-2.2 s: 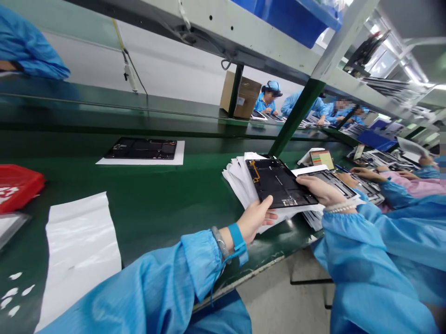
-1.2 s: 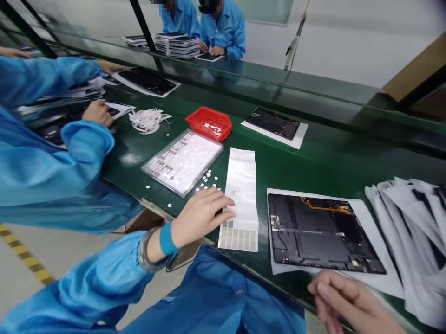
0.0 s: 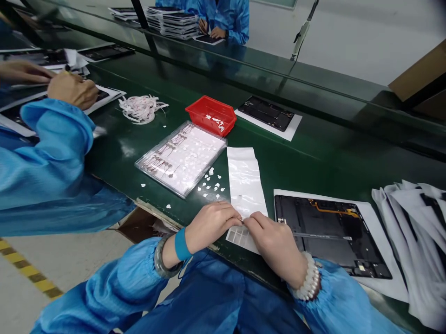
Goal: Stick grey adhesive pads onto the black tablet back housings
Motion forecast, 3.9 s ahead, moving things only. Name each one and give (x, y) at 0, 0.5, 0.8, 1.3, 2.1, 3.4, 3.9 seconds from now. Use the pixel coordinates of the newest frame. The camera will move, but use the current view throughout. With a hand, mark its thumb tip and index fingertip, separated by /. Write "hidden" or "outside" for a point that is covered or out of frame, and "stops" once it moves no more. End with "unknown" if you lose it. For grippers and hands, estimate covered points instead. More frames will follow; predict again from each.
left hand: (242, 218)/(238, 224) (243, 218)/(240, 222) (244, 219)/(240, 223) (266, 223)/(266, 218) (275, 226)/(276, 222) (281, 232)/(285, 221) (282, 231)/(287, 223)
right hand: (254, 224)/(247, 227) (252, 225)/(246, 222) (250, 227)/(247, 229) (294, 219)/(297, 226) (293, 220)/(292, 228) (314, 220)/(310, 223) (315, 221)/(310, 225)

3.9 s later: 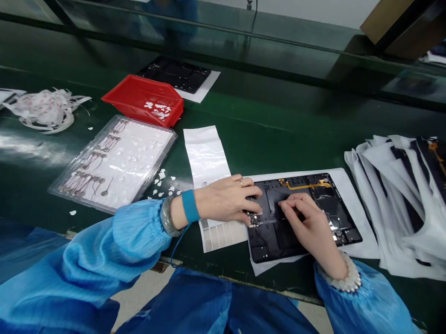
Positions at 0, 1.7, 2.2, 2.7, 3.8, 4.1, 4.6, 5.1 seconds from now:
small round wired component: hidden hidden hidden (82, 172) (162, 220) (189, 217) (282, 253) (329, 240)
left hand: (252, 225)/(257, 213) (255, 223)/(263, 211) (105, 176)/(117, 177) (94, 171)/(102, 174) (145, 226)/(159, 224) (152, 206)/(168, 187) (273, 264)/(271, 246) (273, 268)/(278, 264)

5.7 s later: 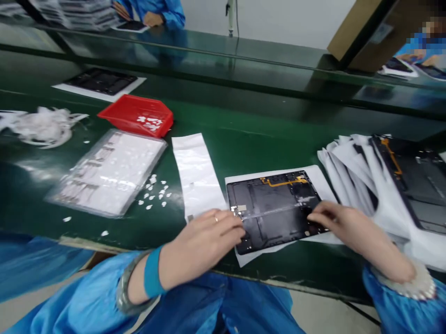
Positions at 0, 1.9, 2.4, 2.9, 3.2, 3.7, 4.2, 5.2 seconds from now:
black tablet back housing: (277, 210) (179, 101) stops
black tablet back housing: (415, 181) (415, 181) (412, 179) outside (348, 163) (293, 209) (281, 207) (281, 207)
white foam sheet: (280, 213) (183, 105) stops
white foam sheet: (415, 199) (415, 199) (415, 199) (443, 178) (338, 175) (279, 221) (271, 213) (271, 213)
left hand: (239, 237)/(243, 235) (227, 218)/(246, 217) (390, 313)/(403, 314) outside/(430, 233) (292, 169)/(300, 173) (251, 193)/(254, 182) (189, 224)/(184, 206) (187, 217)/(192, 214)
right hand: (312, 211)/(318, 212) (389, 169)/(384, 154) outside outside (400, 187)/(396, 179) (301, 239)/(306, 236) (283, 239)/(282, 242) (194, 222)/(194, 223)

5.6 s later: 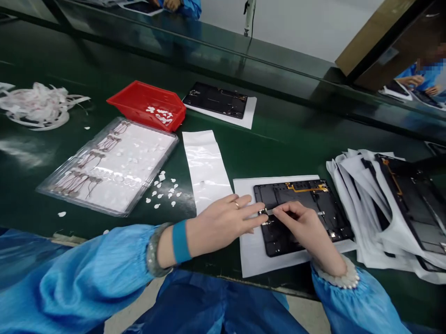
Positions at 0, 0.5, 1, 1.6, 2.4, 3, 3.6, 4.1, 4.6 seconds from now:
left hand: (248, 226)/(257, 217) (250, 223)/(253, 224) (250, 223)/(254, 223) (251, 236)/(263, 216) (257, 224)/(258, 218) (256, 224)/(258, 211) (240, 225)/(243, 212) (93, 183)/(96, 177) (65, 169)/(68, 169)
right hand: (278, 210)/(278, 215) (270, 211)/(268, 221) (266, 213)/(266, 221) (266, 213)/(266, 222) (284, 207)/(283, 212) (284, 208)/(283, 213) (286, 215)/(284, 212) unknown

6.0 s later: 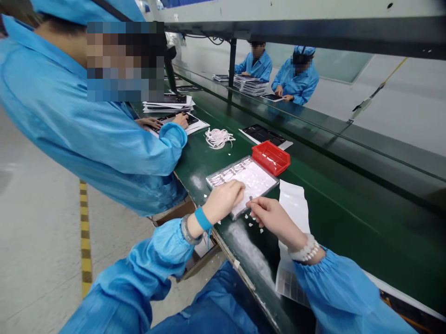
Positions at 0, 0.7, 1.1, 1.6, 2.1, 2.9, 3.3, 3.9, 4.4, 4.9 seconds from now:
black tablet back housing: (411, 315) (411, 315) (411, 315) (411, 315) outside (395, 199) stops
white foam sheet: outside outside outside outside outside (382, 192) stops
small round wired component: (250, 199) outside outside outside hidden hidden hidden hidden hidden hidden
left hand: (240, 190)/(243, 189) outside outside outside outside unknown
right hand: (251, 206)/(250, 213) outside outside outside outside outside outside unknown

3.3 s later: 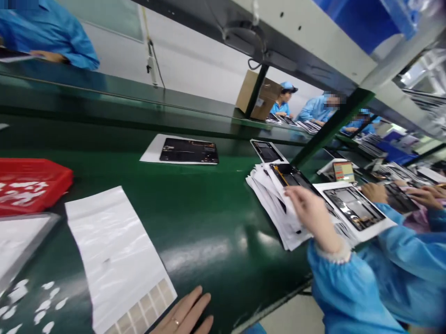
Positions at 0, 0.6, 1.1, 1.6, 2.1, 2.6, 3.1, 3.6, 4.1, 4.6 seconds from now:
black tablet back housing: (298, 184) (299, 188) (277, 207) (250, 222) (258, 211) (253, 221) (225, 263) stops
white foam sheet: (296, 195) (292, 195) (282, 198) (262, 210) (258, 212) (252, 218) (232, 255) (231, 249) stops
white backing sheet of grey adhesive pads: (117, 262) (117, 262) (117, 262) (117, 262) (117, 262) (117, 262) (117, 262) (117, 262) (143, 243) (141, 253)
grey adhesive pad: hidden hidden hidden hidden hidden hidden hidden hidden (161, 288) (182, 273)
right hand: (287, 195)/(283, 192) (310, 176)/(311, 179) (292, 200)/(293, 197) (275, 219)/(273, 210) (282, 200)/(280, 196) (283, 213)/(281, 210) (301, 229)/(307, 237) (218, 279)/(225, 279) (171, 283)/(170, 282) (182, 270)/(191, 276)

